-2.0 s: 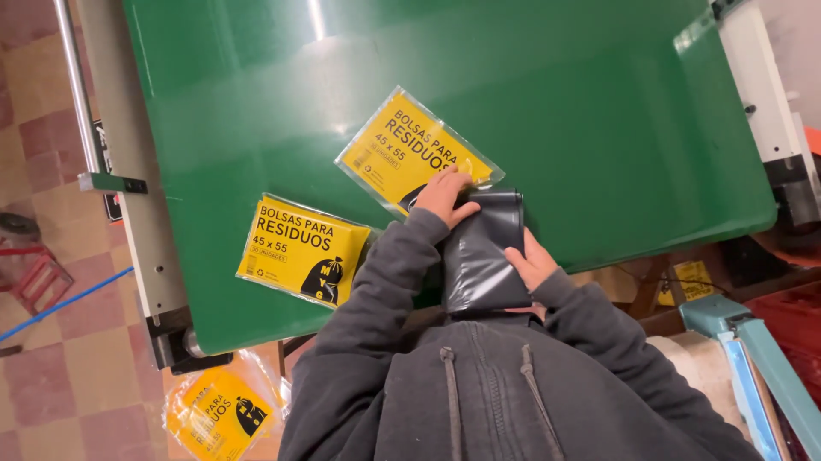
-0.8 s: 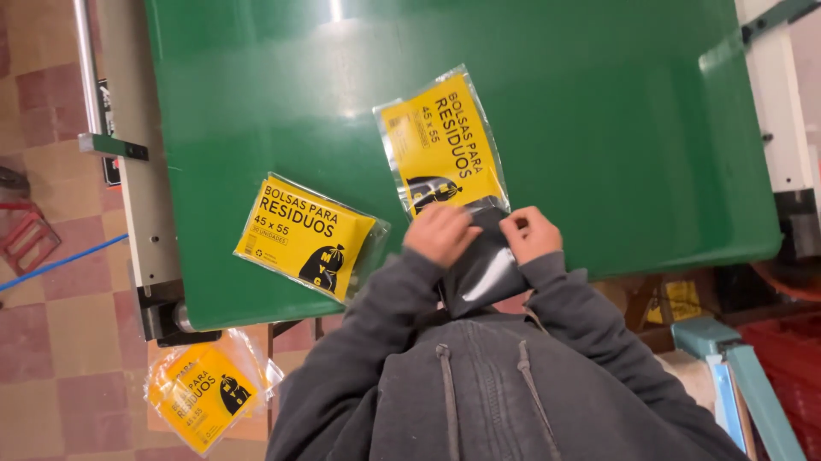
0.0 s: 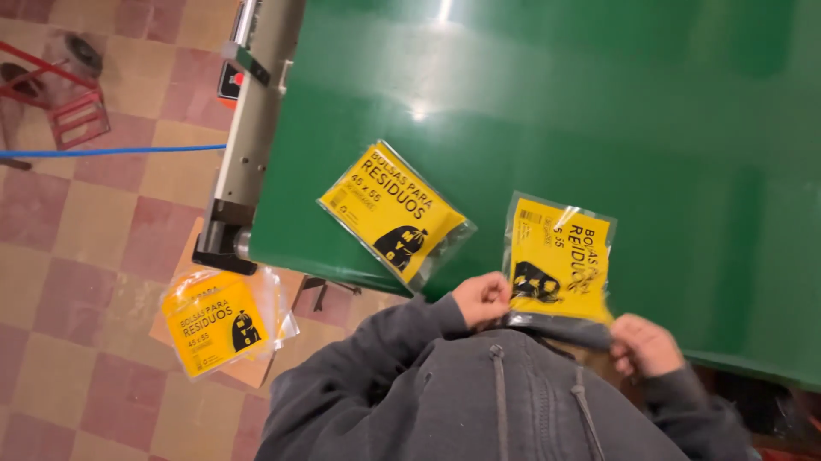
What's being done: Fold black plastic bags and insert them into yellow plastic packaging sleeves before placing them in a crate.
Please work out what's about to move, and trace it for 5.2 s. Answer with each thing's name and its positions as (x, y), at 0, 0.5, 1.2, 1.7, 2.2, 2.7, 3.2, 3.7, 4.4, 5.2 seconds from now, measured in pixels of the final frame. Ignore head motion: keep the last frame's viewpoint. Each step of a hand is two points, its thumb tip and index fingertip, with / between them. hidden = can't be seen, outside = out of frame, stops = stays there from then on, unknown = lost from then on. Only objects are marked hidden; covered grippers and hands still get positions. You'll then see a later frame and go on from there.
yellow packaging sleeve: (559, 262) (401, 163) (389, 208) (389, 209) (504, 283) outside outside outside outside outside
yellow packaging sleeve: (394, 214) (394, 214) hidden hidden hidden outside outside outside outside outside
left hand: (506, 306)/(503, 299) (355, 242)/(344, 238) (429, 223)/(391, 176) (433, 227)/(392, 179) (539, 347)/(564, 309) outside outside outside outside outside
right hand: (619, 321)/(617, 331) (493, 172)/(492, 182) (465, 213)/(470, 220) (459, 213)/(465, 215) (528, 377)/(531, 373) outside outside outside outside outside

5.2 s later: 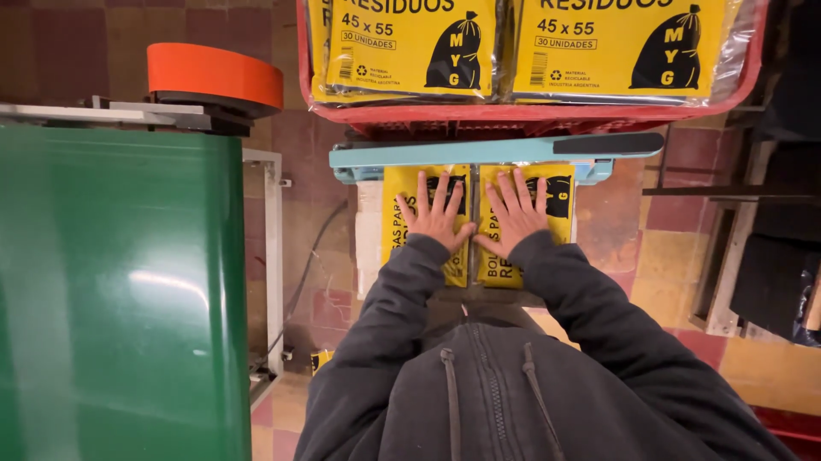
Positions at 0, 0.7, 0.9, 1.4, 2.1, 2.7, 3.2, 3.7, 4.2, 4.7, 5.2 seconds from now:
yellow packaging sleeve: (426, 224) (425, 224) (425, 224) (425, 224) (425, 224) (425, 224) (426, 222) (425, 222) (424, 223) (435, 236) (373, 131)
yellow packaging sleeve: (525, 224) (528, 229) (526, 229) (528, 230) (524, 227) (526, 225) (524, 224) (524, 224) (524, 224) (524, 232) (654, 145)
teal heat sealer arm: (496, 151) (490, 151) (487, 155) (477, 158) (473, 157) (474, 154) (477, 155) (476, 153) (484, 154) (483, 137) (483, 137)
left hand: (472, 224)/(458, 183) (530, 251)/(523, 201) (543, 253)/(542, 199) (542, 251)/(540, 199) (525, 292)/(538, 255) (521, 315)/(534, 283) (468, 240)/(443, 199) (471, 250)/(445, 207) (438, 236)/(402, 202) (432, 227)/(421, 208) (358, 133)/(354, 91)
right hand: (476, 238)/(492, 184) (537, 177)/(533, 161) (540, 147)/(542, 137) (532, 156)/(536, 144) (525, 155)/(527, 138) (523, 153)/(526, 137) (526, 154)/(529, 136) (524, 152)/(529, 136) (529, 185)/(527, 170) (537, 231)/(548, 221) (678, 185)/(690, 152)

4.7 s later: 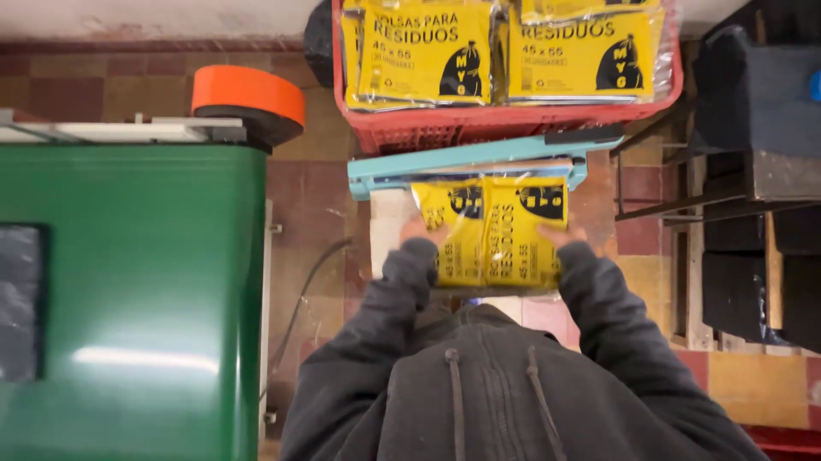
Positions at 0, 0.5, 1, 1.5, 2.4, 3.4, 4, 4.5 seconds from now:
yellow packaging sleeve: (450, 233) (432, 92) (421, 47) (408, 54) hidden hidden hidden hidden
yellow packaging sleeve: (526, 233) (636, 119) (577, 47) (544, 45) hidden hidden hidden hidden
stack of black plastic bags: (19, 302) (19, 302) (19, 302) (19, 302) outside outside outside outside
left hand: (447, 225)/(434, 211) (415, 99)/(414, 65) (457, 61)/(434, 18) (393, 146)/(351, 110) (171, 424)/(172, 416) (139, 394)/(144, 404) (122, 377)/(98, 382) (214, 400)/(156, 398)
right hand: (539, 227)/(546, 220) (662, 142)/(664, 120) (584, 83)/(579, 55) (505, 93)/(505, 88) (229, 212)/(232, 218) (59, 291)/(33, 293) (156, 349)/(139, 339) (169, 313)/(127, 289)

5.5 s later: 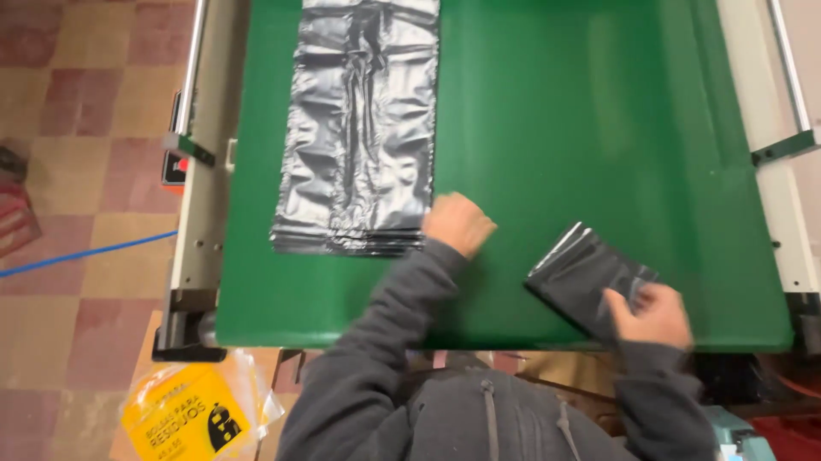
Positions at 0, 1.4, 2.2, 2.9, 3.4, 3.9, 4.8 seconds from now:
stack of black plastic bags: (593, 282) (576, 284) stops
stack of black plastic bags: (362, 125) (412, 177) (406, 207) (405, 226) (412, 229) (452, 244) (421, 259)
yellow packaging sleeve: (192, 416) (192, 416) (192, 416) (192, 416) (192, 416) (192, 416) (186, 435)
left hand: (485, 224)/(474, 216) (352, 180)/(344, 174) (333, 186)/(322, 180) (394, 225)/(375, 184) (371, 285)/(366, 283) (402, 219)/(402, 229) (236, 396)/(232, 396)
right hand: (594, 291)/(623, 289) (520, 168)/(527, 182) (449, 154)/(444, 147) (387, 213)/(401, 175) (390, 294)/(379, 262) (477, 267)/(470, 268) (406, 254)/(412, 248)

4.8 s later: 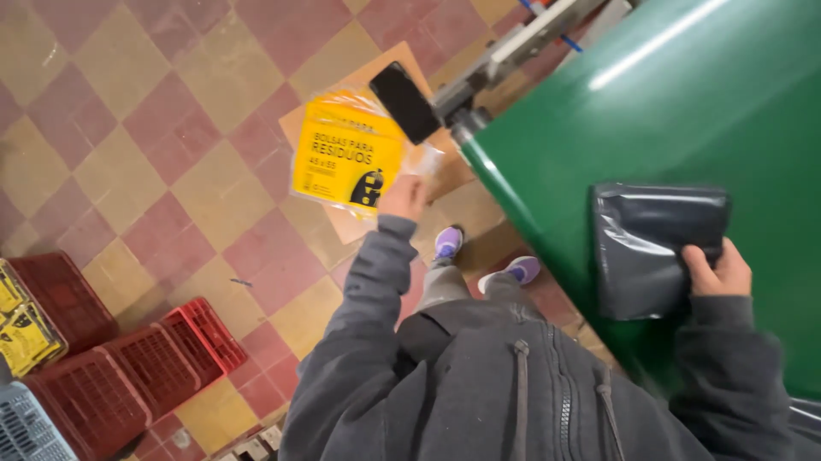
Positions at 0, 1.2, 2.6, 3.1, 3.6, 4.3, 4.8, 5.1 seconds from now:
stack of black plastic bags: (803, 423) (803, 423) (803, 423) (803, 423) (803, 423) (803, 423) (774, 440) (772, 442)
stack of black plastic bags: (657, 250) (656, 346) (596, 263) (582, 304) (598, 221) hidden hidden hidden
yellow packaging sleeve: (353, 164) (633, 158) (642, 148) (628, 239) (607, 191) (616, 200) stops
yellow packaging sleeve: hidden (402, 173) (402, 173) (402, 173) (402, 173) (398, 174) (810, 272) outside
left hand: (429, 187)/(424, 183) (638, 243)/(645, 223) (567, 203)/(555, 191) (545, 270)/(546, 262) (486, 225)/(476, 215) (442, 190)/(440, 187) (752, 347)/(770, 351) (737, 363)/(743, 359)
right hand: (687, 247)/(696, 247) (699, 362)/(701, 339) (664, 232)/(656, 232) (636, 319)/(632, 327) (739, 183)/(737, 223) (761, 330)/(753, 331) outside outside

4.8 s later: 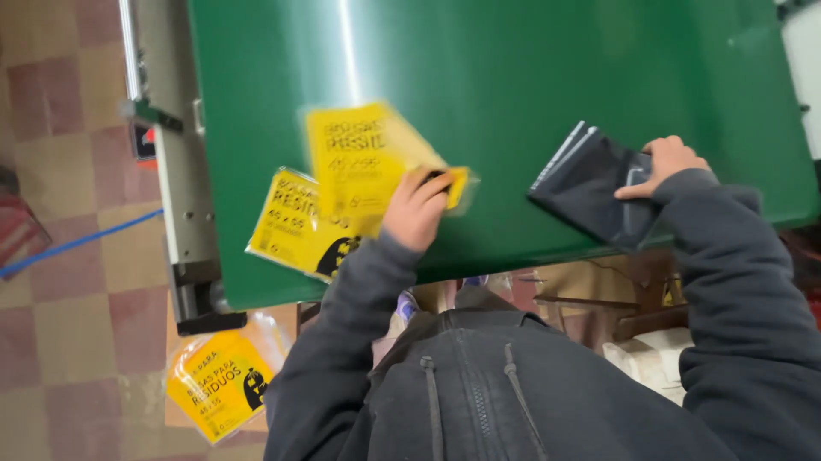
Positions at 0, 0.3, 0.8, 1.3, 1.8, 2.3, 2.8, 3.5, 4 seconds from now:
stack of black plastic bags: (598, 186) (608, 184) (626, 221) (589, 223) (544, 225) (533, 220) (517, 249) (378, 157) hidden
yellow packaging sleeve: (378, 160) (474, 128) (471, 134) (473, 132) (476, 124) (486, 118) (499, 165) (405, 144) (315, 227)
left hand: (436, 210)/(439, 202) (487, 201)/(487, 195) (509, 179)/(502, 173) (513, 180)/(506, 173) (522, 185)/(518, 156) (493, 190)/(483, 183) (459, 230)/(458, 225) (352, 203)/(344, 194) (333, 275)/(322, 274)
right hand: (617, 194)/(646, 147) (620, 203)/(660, 173) (638, 239)/(642, 227) (605, 241)/(605, 210) (545, 244)/(545, 205) (542, 199)/(548, 187) (557, 213)/(560, 224) (482, 79)/(493, 97) (399, 195)/(403, 194)

